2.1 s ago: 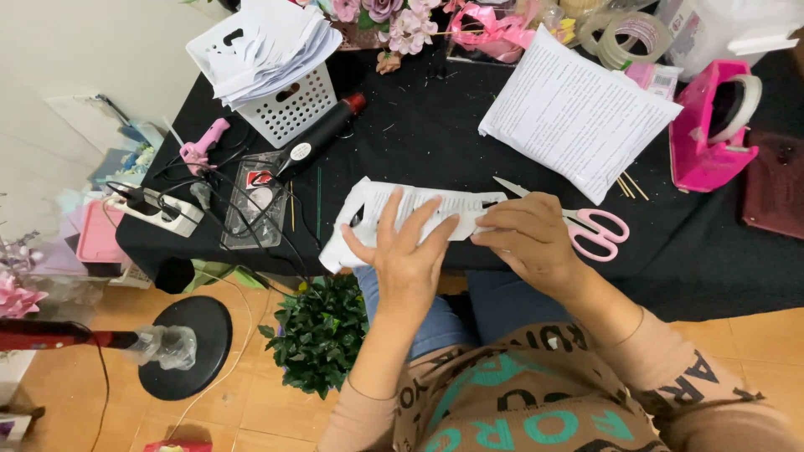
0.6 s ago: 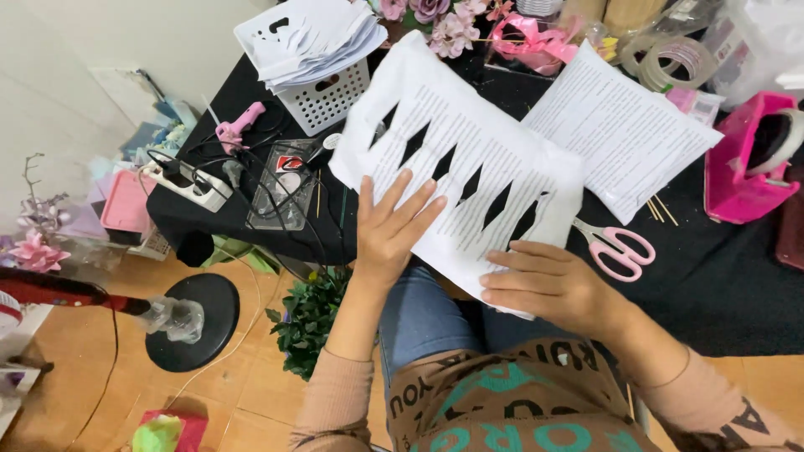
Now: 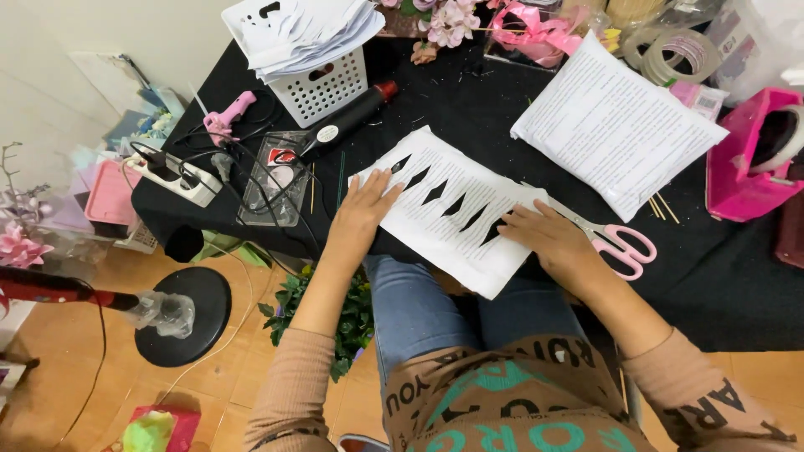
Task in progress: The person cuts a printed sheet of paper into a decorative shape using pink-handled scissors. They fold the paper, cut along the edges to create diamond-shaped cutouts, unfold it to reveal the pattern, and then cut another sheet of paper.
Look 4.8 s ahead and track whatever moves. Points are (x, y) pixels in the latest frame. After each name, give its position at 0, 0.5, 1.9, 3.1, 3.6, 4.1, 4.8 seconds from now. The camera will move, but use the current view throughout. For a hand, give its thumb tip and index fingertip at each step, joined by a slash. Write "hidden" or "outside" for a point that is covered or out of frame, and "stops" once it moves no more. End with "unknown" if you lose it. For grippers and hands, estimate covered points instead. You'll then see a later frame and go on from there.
printed paper sheet with diamond cutouts: (447, 208) (452, 216) (437, 214) (442, 213) (436, 211) stops
left hand: (384, 202)/(400, 185) (367, 188)/(379, 179) (366, 168)/(348, 173) (425, 198)/(385, 156) (428, 201)/(385, 159) (420, 196)/(386, 153) (429, 282)/(404, 245)
right hand: (529, 238)/(503, 227) (556, 224)/(525, 218) (457, 216)/(456, 187) (433, 156)/(435, 132) (438, 197)/(440, 166) (493, 238)/(486, 205) (496, 243)/(505, 195)

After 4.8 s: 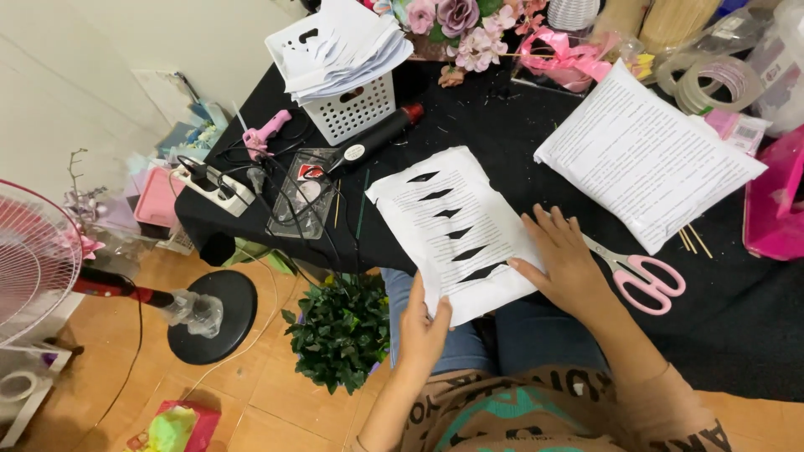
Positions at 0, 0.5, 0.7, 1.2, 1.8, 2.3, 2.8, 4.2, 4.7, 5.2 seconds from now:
printed paper sheet with diamond cutouts: (455, 231) (454, 217) (427, 195) outside (311, 15) (294, 25) (300, 36) (339, 47) stops
puffy white paper packet printed on one side: (646, 156) (646, 156) (646, 156) (646, 156) (646, 156) hidden hidden (612, 162) (510, 176) (508, 177)
left hand: (444, 300)/(422, 262) (435, 308)/(439, 274) (418, 289)/(418, 250) (288, 61)/(229, 10) (325, 58)/(302, 91) (328, 54)/(308, 78) (325, 62)/(316, 74) (495, 187)/(502, 172) (491, 168)/(461, 151) (468, 167)/(462, 149)
right hand: (514, 265)/(525, 217) (516, 266)/(515, 222) (517, 235)/(521, 206) outside (401, 8)/(385, 10) (344, 51)/(335, 24) (341, 46)/(342, 18) (625, 177)/(673, 110) (525, 263)/(519, 238) (636, 301)/(647, 277)

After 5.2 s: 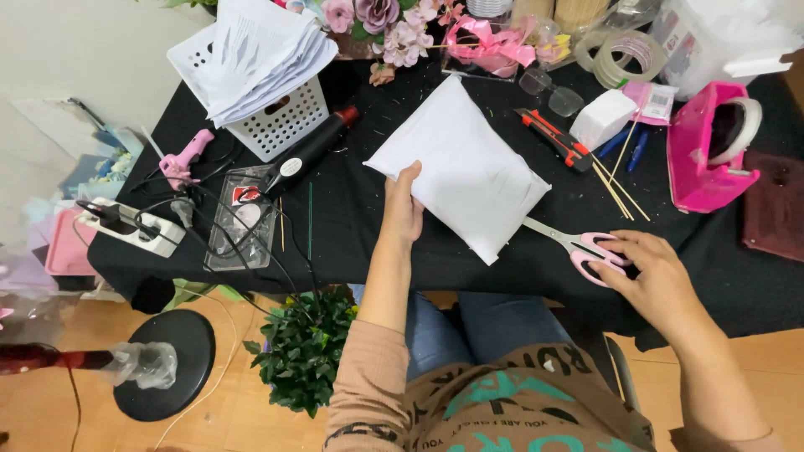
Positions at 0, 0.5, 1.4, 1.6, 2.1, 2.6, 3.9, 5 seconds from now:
puffy white paper packet printed on one side: (459, 168) (455, 184) (465, 196) (466, 196) (465, 195) (466, 193) (464, 203) (467, 213)
pink-handled scissors: (573, 245) (635, 251) (540, 322) (529, 332) (526, 334) (520, 332) (544, 281) (508, 244)
left hand: (418, 164)/(408, 146) (388, 157)/(397, 151) (458, 275)/(446, 265) (449, 279)/(448, 275) (449, 281)/(447, 275) (449, 281)/(448, 277) (501, 301)/(487, 269) (386, 216)/(390, 202)
right hand: (596, 269)/(601, 245) (656, 286)/(669, 268) (571, 341)/(553, 366) (575, 354)/(554, 378) (577, 352)/(547, 379) (571, 350)/(543, 380) (613, 310)/(559, 327) (535, 234)/(545, 272)

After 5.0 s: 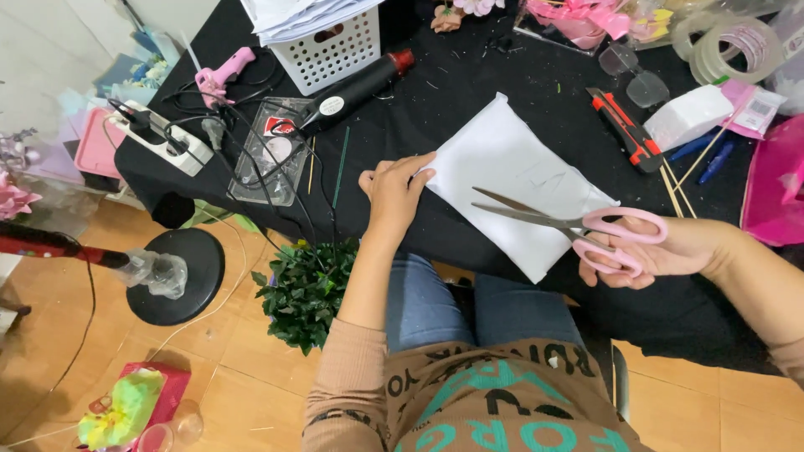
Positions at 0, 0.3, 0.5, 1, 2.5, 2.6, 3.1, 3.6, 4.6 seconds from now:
puffy white paper packet printed on one side: (518, 186) (518, 177) (518, 177) (555, 178) (549, 174) (550, 174) (554, 170) stops
pink-handled scissors: (568, 226) (598, 264) (611, 286) (578, 271) (536, 255) (533, 252) (531, 255) (534, 253) (535, 249)
left hand: (428, 172)/(436, 157) (464, 193)/(444, 166) (528, 247)/(472, 195) (517, 248)/(502, 214) (521, 258)/(513, 234) (522, 258)/(512, 235) (516, 255)/(511, 237) (520, 256)/(513, 238) (522, 258)/(514, 236)
right hand: (593, 222)/(592, 265) (678, 287)/(639, 315) (688, 319)/(611, 339) (633, 287)/(589, 327) (581, 268)/(538, 298) (576, 268)/(535, 296) (560, 269)/(533, 292) stops

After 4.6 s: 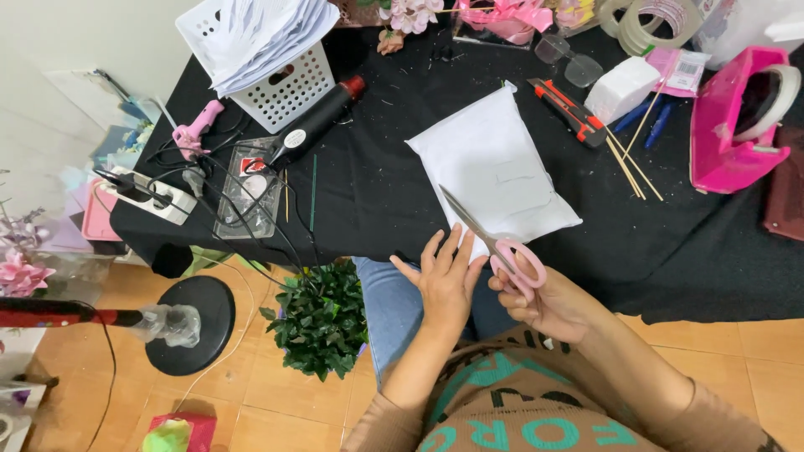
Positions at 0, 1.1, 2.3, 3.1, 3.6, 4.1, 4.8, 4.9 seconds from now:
puffy white paper packet printed on one side: (492, 169) (492, 172) (492, 172) (492, 176) (496, 178) (495, 179) (488, 191) (489, 190)
pink-handled scissors: (491, 242) (546, 285) (541, 283) (572, 300) (575, 311) (573, 305) (507, 238) (502, 241)
left hand: (482, 254)/(469, 234) (482, 259)/(472, 253) (479, 259)/(467, 256) (480, 263)/(473, 237) (481, 266)/(472, 245) (479, 265)/(468, 250) (417, 161)/(387, 147) (417, 150)/(390, 133)
right hand: (516, 253)/(500, 279) (604, 292)/(569, 331) (589, 291)/(547, 305) (610, 319)/(586, 312) (600, 316)/(589, 355) (611, 316)/(587, 351) (556, 249)/(520, 284) (546, 251)/(515, 286)

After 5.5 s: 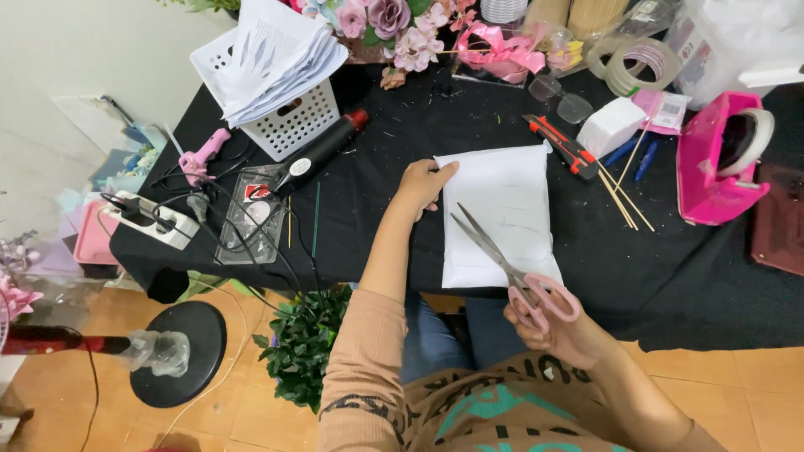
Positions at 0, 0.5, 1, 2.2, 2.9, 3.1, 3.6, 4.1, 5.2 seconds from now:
puffy white paper packet printed on one side: (499, 216) (502, 222) (506, 231) (496, 249) stops
pink-handled scissors: (515, 276) (575, 260) (572, 254) (514, 290) (497, 295) (495, 294) (495, 290) (495, 290) (499, 282)
left hand: (454, 166)/(438, 170) (466, 166)/(447, 167) (464, 179)/(460, 164) (451, 247)/(430, 190) (457, 244)/(432, 197) stops
right hand: (549, 284)/(521, 310) (595, 297)/(567, 292) (572, 300)/(562, 278) (572, 318)/(529, 341) (508, 330)/(502, 344) (507, 311)/(499, 341) (506, 312)/(500, 333) (507, 310)/(501, 335) (542, 307)/(511, 331)

